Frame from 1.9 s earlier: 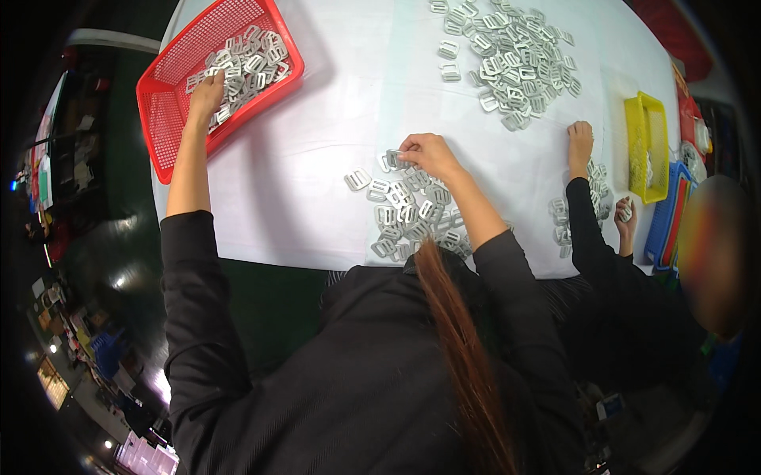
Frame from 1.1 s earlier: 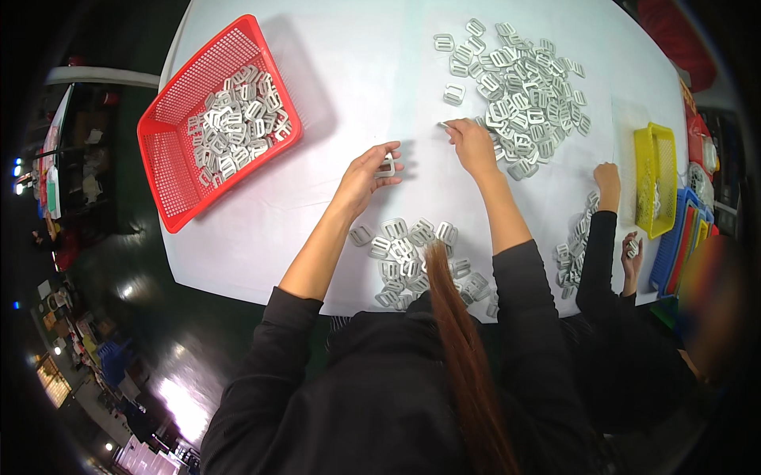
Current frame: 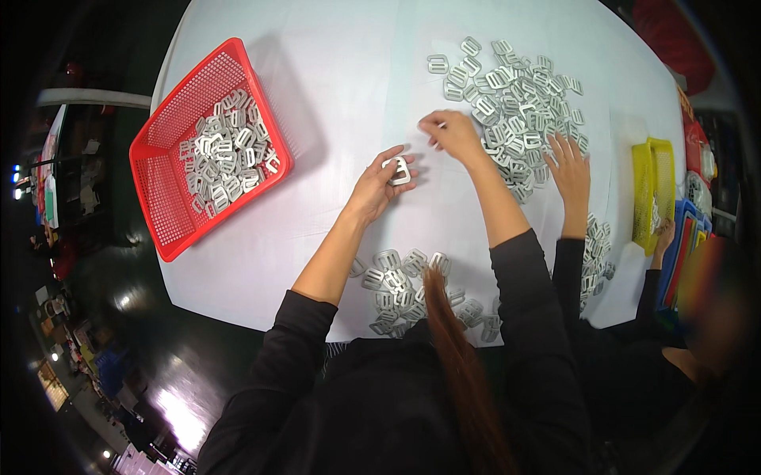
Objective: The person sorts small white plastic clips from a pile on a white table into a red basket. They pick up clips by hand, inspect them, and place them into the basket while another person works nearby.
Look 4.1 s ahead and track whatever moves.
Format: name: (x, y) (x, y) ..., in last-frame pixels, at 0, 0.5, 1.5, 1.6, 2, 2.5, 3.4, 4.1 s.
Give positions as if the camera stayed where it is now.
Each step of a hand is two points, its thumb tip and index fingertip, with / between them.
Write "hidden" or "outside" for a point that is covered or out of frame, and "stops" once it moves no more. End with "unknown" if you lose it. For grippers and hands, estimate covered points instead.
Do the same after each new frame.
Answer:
stack of white clips: (397, 171) (387, 164) (378, 160) (370, 163) (238, 143) (212, 147) hidden hidden
white plastic clip: (438, 64) (425, 111) hidden hidden hidden hidden hidden hidden
white plastic clip: hidden (437, 64) (410, 125) (414, 177) (383, 245) (388, 259) (388, 259) hidden
left hand: (394, 159)/(403, 150) (380, 153)/(390, 143) (364, 148)/(380, 141) (355, 151)/(371, 143) (220, 140)/(234, 121) (223, 156)/(217, 145) (198, 176)/(192, 158) (368, 192)/(373, 179)
right hand: (422, 128)/(420, 125) (431, 111)/(429, 106) (417, 116)/(413, 118) (416, 160)/(410, 164) (385, 235)/(384, 234) (406, 222)/(408, 212) (416, 143)/(417, 124) (390, 191)/(392, 189)

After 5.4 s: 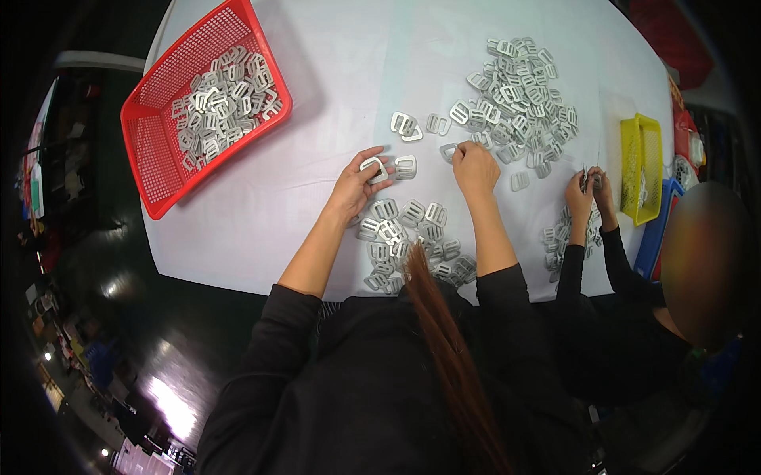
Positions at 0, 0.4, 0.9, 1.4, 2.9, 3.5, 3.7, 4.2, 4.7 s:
stack of white clips: (373, 170) (371, 168) (358, 168) (356, 162) (367, 167) (340, 155) (269, 114) (220, 113) hidden
white plastic clip: hidden hidden hidden hidden hidden (353, 141) (367, 110) (426, 171) (416, 160)
left hand: (377, 163)/(382, 150) (368, 159)/(377, 148) (354, 160)/(363, 149) (346, 146)/(360, 141) (349, 149)/(376, 142) (325, 162)/(334, 135) (256, 116)/(262, 95) (225, 109)/(223, 104) (201, 125)/(203, 109)
right hand: (453, 150)/(462, 145) (438, 122)/(445, 119) (403, 169)/(415, 166) (417, 120)/(422, 119) (368, 160)/(375, 145) (351, 151)/(364, 147) (371, 109)/(375, 108) (431, 174)/(429, 161) (406, 172)/(418, 159)

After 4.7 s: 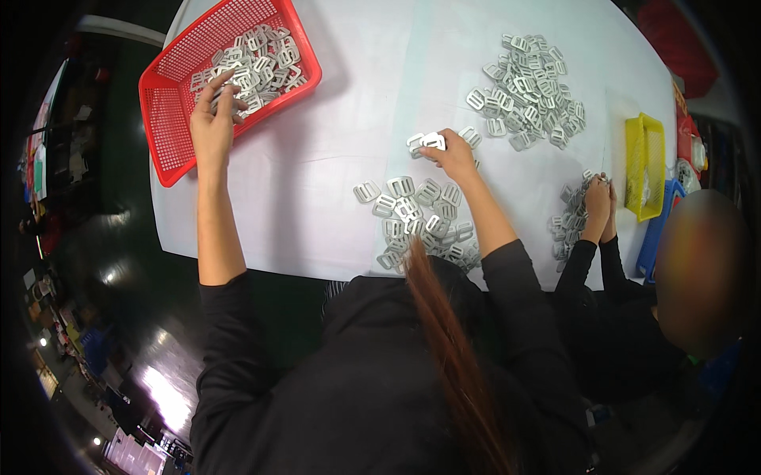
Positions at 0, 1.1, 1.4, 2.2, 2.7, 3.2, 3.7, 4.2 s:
stack of white clips: hidden (339, 171) (344, 175) (339, 174) (364, 184) (381, 130) (378, 121) (400, 112)
left hand: (230, 87)/(233, 73) (349, 165)/(356, 154) (348, 170)/(346, 154) (341, 163)/(350, 154) (366, 179)/(379, 170) (383, 127)/(390, 111) (374, 114)/(372, 103) (401, 97)/(404, 93)
right hand: (422, 153)/(434, 142) (414, 162)/(422, 160) (467, 147)/(478, 142) (412, 186)/(416, 171) (437, 141)/(445, 120) (447, 114)/(454, 108) (386, 124)/(389, 116) (463, 84)/(467, 77)

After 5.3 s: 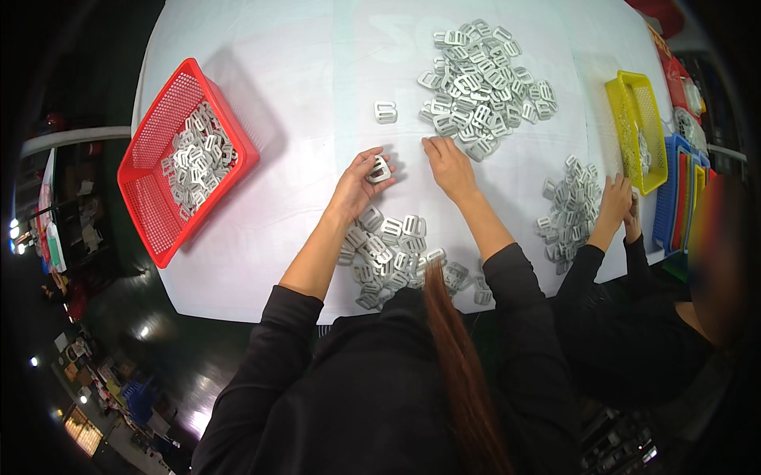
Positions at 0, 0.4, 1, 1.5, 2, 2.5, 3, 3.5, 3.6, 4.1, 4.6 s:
stack of white clips: (378, 169) (373, 163) (354, 164) (335, 160) (181, 144) hidden hidden hidden hidden hidden hidden
white plastic clip: (385, 112) (385, 112) (380, 107) (341, 147) hidden hidden hidden hidden hidden hidden hidden
stack of white clips: hidden hidden hidden hidden hidden (448, 131) (363, 161) (369, 160) (368, 159) (342, 166) (366, 180)
white plastic clip: hidden hidden hidden hidden hidden hidden hidden (427, 129) (408, 156) (396, 174) (396, 174)
left hand: (372, 155)/(382, 149) (363, 149)/(376, 145) (350, 154)/(359, 145) (316, 146)/(336, 138) (189, 142)/(182, 145) (178, 145)/(173, 137) (359, 156)/(358, 138) (365, 154)/(372, 137) (364, 154)/(372, 137) (327, 151)/(344, 144) (362, 169)/(373, 157)
right hand: (434, 157)/(427, 142) (433, 162)/(434, 146) (390, 113)/(376, 102) (325, 148)/(340, 136) (446, 133)/(453, 120) (444, 132)/(448, 126) (414, 134)/(420, 128) (429, 130)/(430, 132) (411, 163)/(415, 160) (422, 112)/(425, 106) (423, 139)/(439, 132)

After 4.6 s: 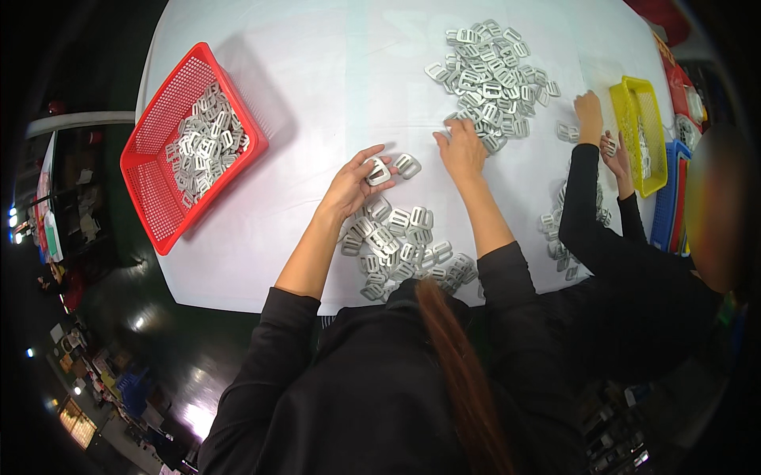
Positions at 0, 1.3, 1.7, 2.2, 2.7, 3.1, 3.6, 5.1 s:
stack of white clips: (376, 171) (381, 162) (350, 157) (222, 157) (298, 178) (352, 181) (357, 179) (175, 157)
white plastic clip: (405, 165) (405, 165) (409, 168) (407, 164) (407, 165) (369, 170) (367, 167) (430, 186)
left hand: (372, 160)/(383, 148) (381, 155)/(391, 142) (350, 150)/(357, 134) (213, 155)/(216, 131) (293, 171)/(300, 150) (339, 166)/(356, 157) (341, 161)/(365, 158) (170, 147)/(173, 132)
right hand: (433, 133)/(448, 127) (472, 120)/(467, 111) (412, 162)/(419, 158) (409, 150)/(414, 146) (417, 165)/(414, 168) (386, 171)/(383, 173) (385, 170)/(384, 168) (430, 190)/(440, 172)

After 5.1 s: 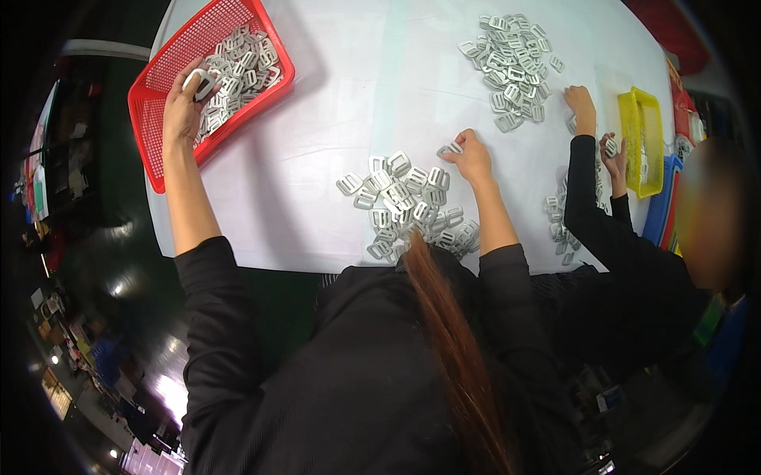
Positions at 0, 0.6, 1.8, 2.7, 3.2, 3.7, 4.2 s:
stack of white clips: (199, 84) (215, 98) hidden hidden hidden hidden hidden
stack of white clips: hidden hidden hidden (361, 148) (361, 111) (386, 114) (395, 110)
left hand: (197, 71)/(202, 59) (230, 97)/(219, 93) (315, 241)/(330, 243) (362, 146)/(376, 137) (344, 91)/(368, 92) (387, 103)/(391, 95) (392, 98)/(399, 93)
right hand: (446, 157)/(458, 142) (438, 184)/(437, 164) (423, 176)/(423, 174) (466, 98)/(467, 92) (411, 96)/(411, 91) (436, 80)/(448, 74) (412, 98)/(416, 102)

